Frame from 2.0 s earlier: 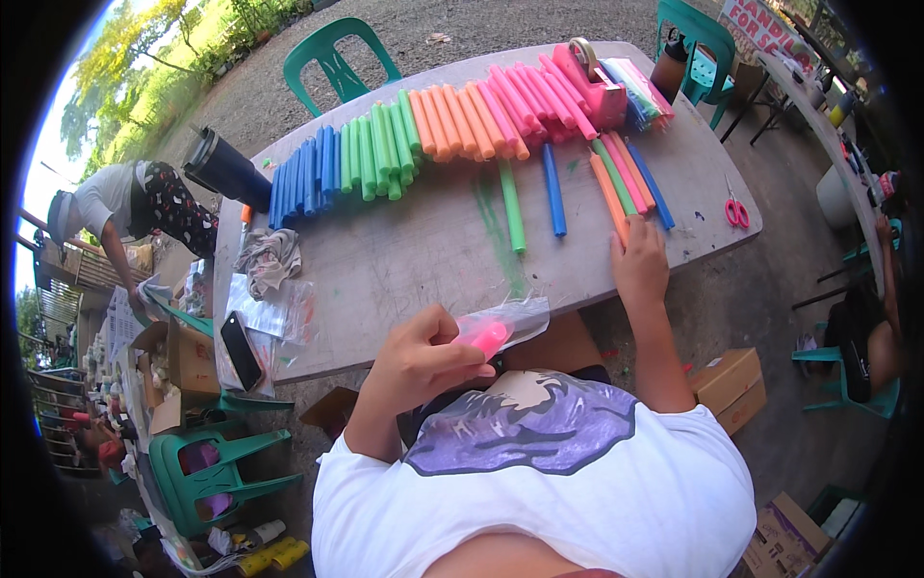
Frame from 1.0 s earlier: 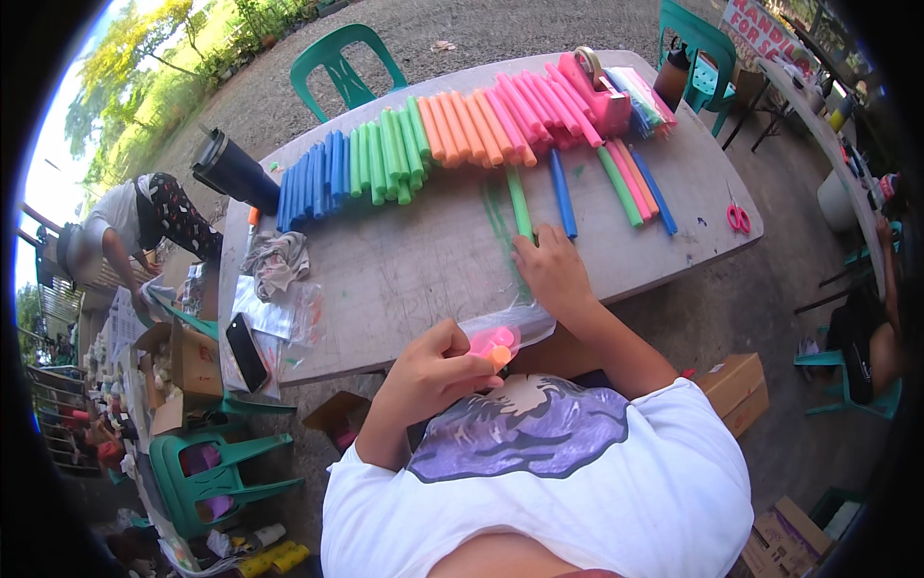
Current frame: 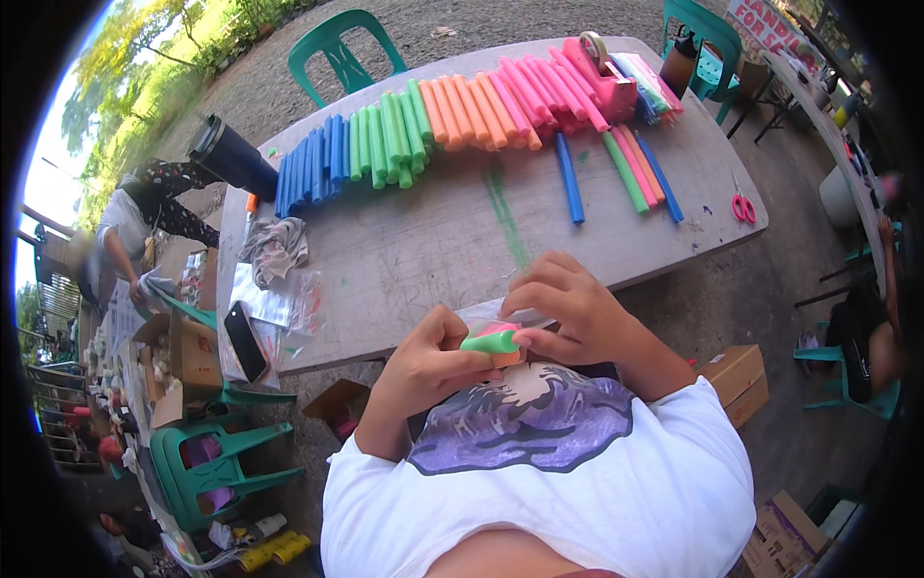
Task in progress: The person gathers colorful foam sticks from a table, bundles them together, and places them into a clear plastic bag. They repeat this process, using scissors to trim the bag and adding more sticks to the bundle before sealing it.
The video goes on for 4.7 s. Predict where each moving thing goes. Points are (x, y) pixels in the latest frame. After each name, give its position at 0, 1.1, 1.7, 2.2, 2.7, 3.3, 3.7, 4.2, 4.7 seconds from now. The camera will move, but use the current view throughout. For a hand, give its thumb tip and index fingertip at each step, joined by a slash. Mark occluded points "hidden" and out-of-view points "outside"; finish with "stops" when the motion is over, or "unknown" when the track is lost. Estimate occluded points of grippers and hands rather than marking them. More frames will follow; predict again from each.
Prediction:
clear plastic bag with sticks: (492, 340) (501, 330) (503, 315) (485, 314) (502, 333) (505, 353) (506, 346) (506, 336) (506, 329)
orange stick: hidden hidden (522, 309) (497, 297) (526, 330) (533, 355) (526, 346) (530, 316) (529, 310)
green stick: (491, 342) (493, 324) (519, 286) (476, 296) (503, 332) (511, 356) (504, 341) (499, 330) (502, 322)
blue stick: (569, 179) (503, 330) (487, 312) (457, 308) (474, 342) (479, 353) (475, 344) (477, 329) (479, 320)
left hand: (494, 382)/(494, 361) (503, 376)/(497, 360) (507, 357)/(468, 276) (500, 346)/(489, 316) (497, 362)/(493, 332) (497, 375)/(500, 335) (500, 377)/(501, 341) (501, 371)/(499, 350) (496, 362)/(497, 343)
right hand: (515, 315)/(519, 289) (503, 338)/(503, 304) (498, 343)/(495, 297) (496, 322)/(503, 270) (531, 320)/(533, 301) (554, 350)/(534, 340) (544, 339)/(546, 326) (671, 196)/(678, 179) (733, 212)/(743, 214)

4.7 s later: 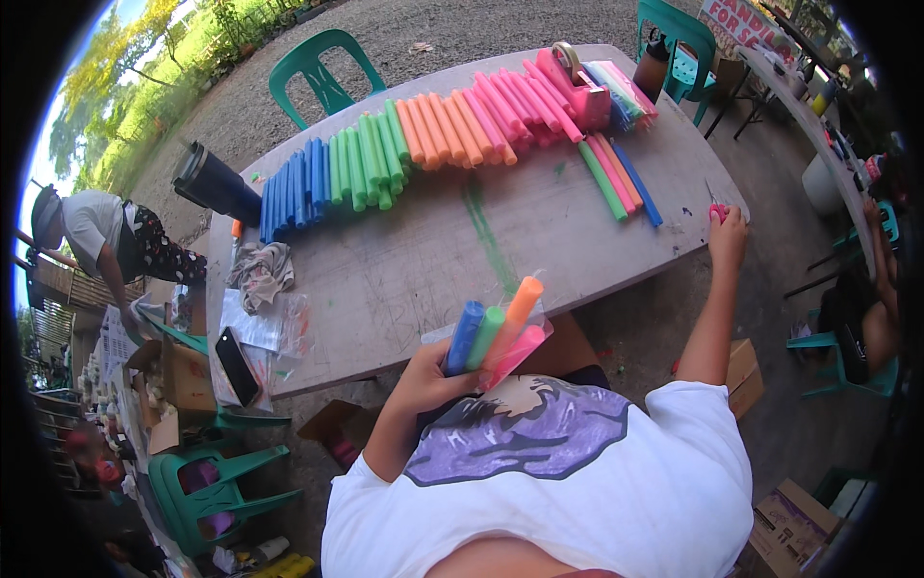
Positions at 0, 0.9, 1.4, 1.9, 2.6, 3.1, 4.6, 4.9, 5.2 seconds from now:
pink-handled scissors: (716, 207) (560, 304) (551, 311) (545, 305) (540, 264) (532, 250) stops
clear plastic bag with sticks: (491, 344) (467, 351) (464, 357) (459, 354) (453, 349) (458, 343) (620, 84) (618, 85) (610, 81)
orange stick: (513, 324) (486, 330) (485, 338) (478, 334) (469, 326) (467, 342) hidden hidden hidden
green stick: (485, 338) (461, 343) (459, 349) (453, 345) (446, 341) (450, 338) hidden hidden hidden
blue stick: (463, 337) (439, 342) (439, 349) (433, 344) (426, 342) (431, 335) hidden hidden hidden
left hand: (483, 377)/(483, 358) (455, 383)/(460, 365) (448, 388)/(451, 374) (448, 384)/(448, 373) (447, 381)/(448, 369) (460, 369)/(463, 350) (409, 306)/(416, 293) (340, 317)/(333, 308) (293, 344)/(282, 339)
right hand: (714, 212)/(724, 213) (567, 319)/(555, 293) (559, 329)/(546, 298) (552, 323)/(545, 296) (545, 276)/(539, 253) (482, 343)/(460, 286) (635, 96)/(624, 79) (650, 115)/(629, 97) (641, 119)/(614, 96)

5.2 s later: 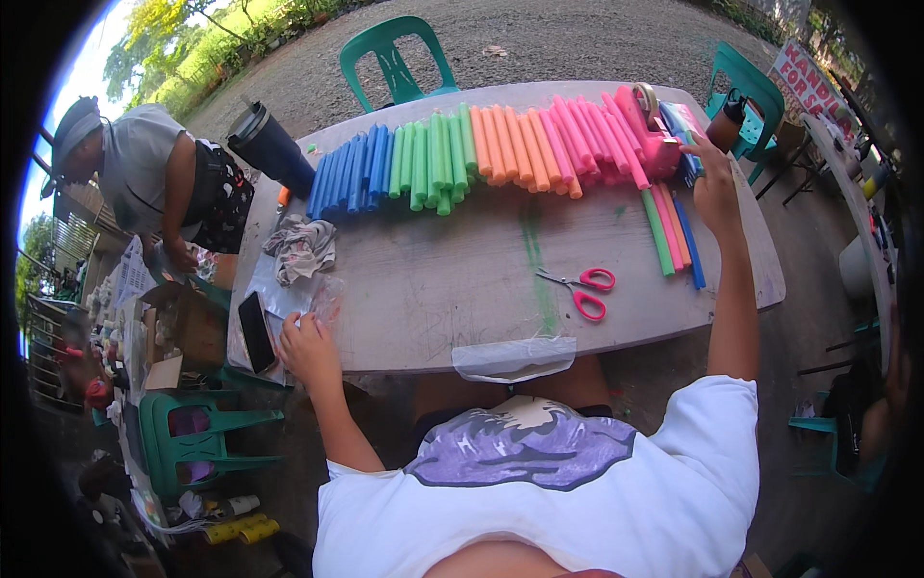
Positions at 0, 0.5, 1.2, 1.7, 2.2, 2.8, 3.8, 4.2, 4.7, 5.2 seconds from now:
clear plastic bag with sticks: hidden hidden hidden hidden (300, 296) (458, 361) (507, 364) (509, 376) (497, 401) (490, 391)
pink stick: (667, 227) (667, 227) (667, 227) (667, 227) (667, 227) (667, 227) (667, 227) (667, 227) (667, 227) (691, 267)
left hand: (319, 323)/(309, 316) (314, 314)/(308, 304) (299, 299)/(296, 292) (306, 296)/(296, 293) (315, 303)/(310, 297) (399, 342)/(402, 335) (494, 375)/(495, 355) (508, 395)/(488, 389) (500, 398)/(489, 395) (510, 397)/(500, 386)
right hand: (706, 178)/(685, 149) (577, 299)/(566, 281) (529, 327)/(523, 313) (525, 327)/(520, 313) (529, 327)/(523, 312) (519, 355)/(516, 297) (523, 372)/(521, 363) (528, 389)/(530, 381) (648, 274)/(675, 244) (707, 283)/(722, 270)

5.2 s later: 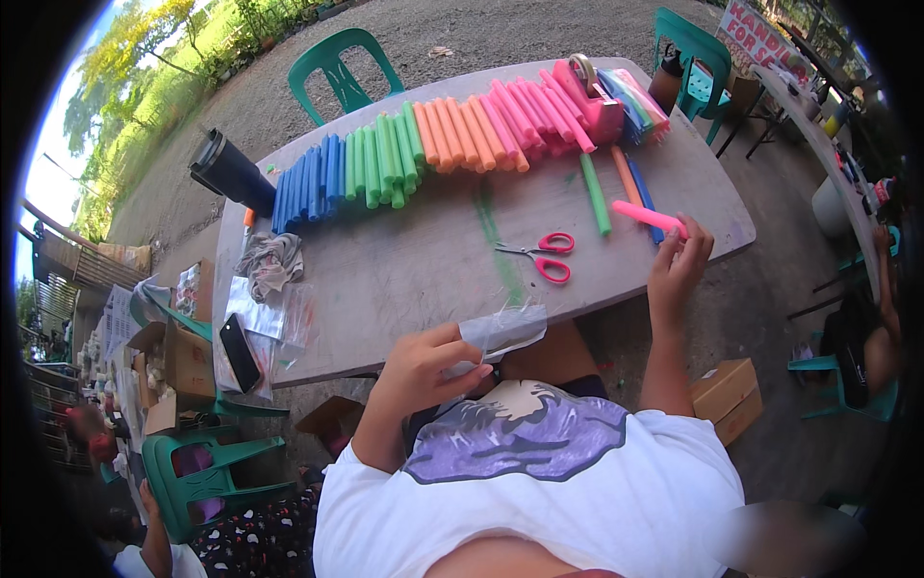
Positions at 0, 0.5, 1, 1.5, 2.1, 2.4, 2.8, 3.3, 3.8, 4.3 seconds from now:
clear plastic bag with sticks: (465, 368) (471, 370) (469, 367) (462, 363) (474, 352) (472, 351) (474, 352) (484, 350) (477, 348) (470, 361)
pink stick: (648, 218) (526, 316) (474, 362) (463, 358) (475, 344) (476, 341) (478, 343) (481, 338) stops
orange stick: (627, 176) (627, 176) (627, 176) (626, 184) (545, 310) (468, 353) (467, 356) (471, 352) stops
green stick: (595, 194) (595, 194) (595, 194) (595, 194) (595, 194) (595, 194) (601, 196) (483, 354) (463, 362) (461, 367)
blue stick: (644, 197) (644, 197) (644, 197) (644, 197) (644, 197) (644, 197) (644, 197) (644, 197) (637, 223) (510, 322)
left hand: (486, 371)/(474, 362) (490, 380)/(481, 370) (485, 390)/(472, 380) (475, 391)/(464, 379) (488, 388)/(480, 376) (484, 387)/(474, 375) (482, 392)/(472, 380) (492, 395)/(485, 377) (485, 390)/(470, 377) (482, 392)/(471, 381)
right hand: (668, 231)/(680, 216) (560, 306)/(568, 274) (533, 277)/(528, 257) (618, 231)/(626, 204) (577, 295)/(584, 249) (516, 281)/(511, 251) (605, 204)/(616, 195) (500, 352)/(485, 313) (679, 233)/(677, 229) (598, 257)/(584, 270)

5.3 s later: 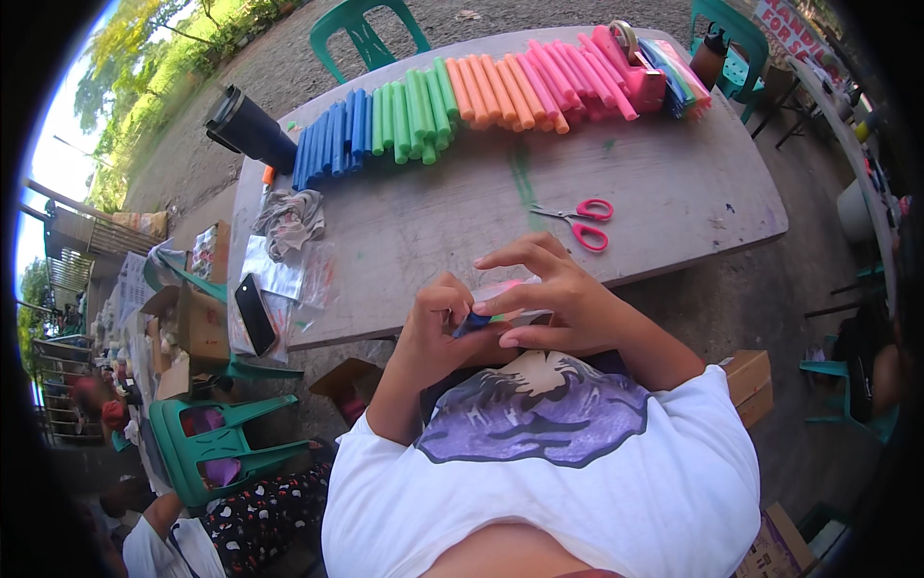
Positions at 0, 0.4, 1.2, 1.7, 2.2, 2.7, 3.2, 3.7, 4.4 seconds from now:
pink-handled scissors: (577, 221) (577, 221) (577, 221) (577, 221) (577, 221) (577, 221) (577, 221) (580, 220) (619, 257)
clear plastic bag with sticks: (488, 312) (495, 303) (532, 315) (521, 333) (523, 329) (515, 314) (514, 311) (503, 300) (497, 305)
pink stick: (508, 293) (531, 284) (557, 325) (540, 349) (538, 346) (534, 329) (535, 325) (523, 311) (515, 319)
orange stick: (512, 298) (512, 288) (538, 319) (524, 341) (525, 338) (522, 315) (524, 314) (517, 291) (510, 294)
green stick: (495, 311) (491, 300) (527, 307) (513, 328) (516, 324) (504, 314) (507, 317) (495, 298) (489, 300)
blue stick: (471, 322) (471, 310) (506, 297) (499, 311) (506, 314) (488, 306) (491, 309) (475, 295) (470, 299)
left hand: (501, 329)/(459, 306) (507, 333)/(442, 250) (506, 364)/(520, 340) (493, 371)/(506, 340) (497, 367)/(507, 339) (500, 367)/(501, 333) (503, 354)/(495, 323) (491, 347)/(489, 315) (483, 349)/(481, 331)
right hand: (505, 337)/(486, 290) (498, 321)/(484, 255) (596, 228)/(573, 210) (579, 294)/(569, 279) (576, 294)/(576, 287) (570, 282)/(574, 270) (571, 305)/(576, 295) (588, 219)/(585, 201) (622, 268)/(619, 241)

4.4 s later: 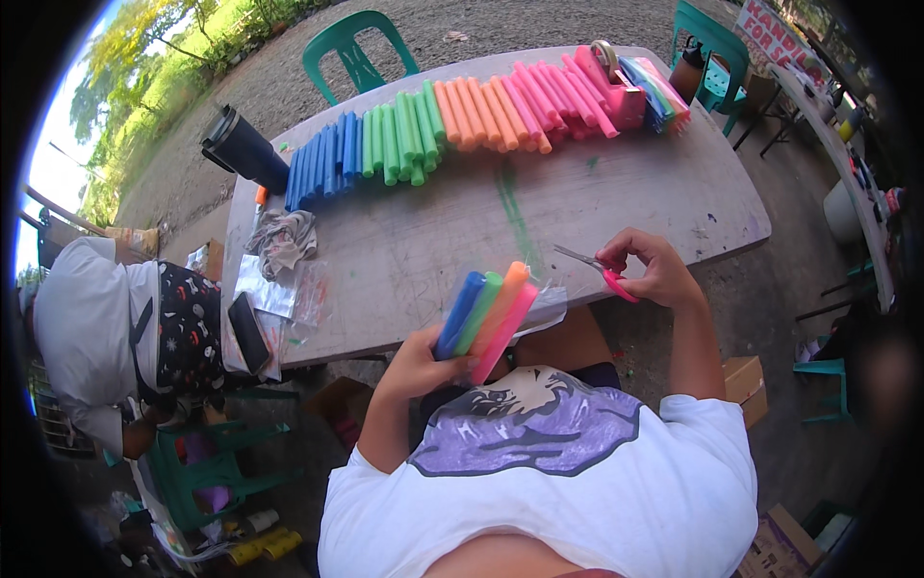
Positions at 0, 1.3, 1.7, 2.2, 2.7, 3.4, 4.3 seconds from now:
pink-handled scissors: (603, 270) (584, 293) (593, 270) (609, 231) stops
clear plastic bag with sticks: (487, 321) (491, 327) (490, 324) (493, 326) (509, 340) (650, 86) (653, 82)
pink stick: (504, 334) (506, 343) (505, 341) (510, 338) (520, 355) hidden hidden
green stick: (478, 314) (484, 317) (481, 317) (483, 319) (499, 350) hidden hidden
blue stick: (459, 314) (466, 316) (464, 315) (465, 317) (499, 333) hidden hidden
left hand: (474, 364)/(471, 346) (475, 371)/(480, 354) (475, 369)/(476, 353) (482, 368)/(481, 349) (493, 366)/(492, 337) (422, 290)/(419, 276) (423, 286)/(415, 268)
right hand: (606, 281)/(603, 255) (587, 308)/(582, 286) (588, 278)/(585, 258) (557, 298)/(550, 270) (526, 341)/(509, 309) (670, 98)/(660, 74) (577, 150)/(584, 114)

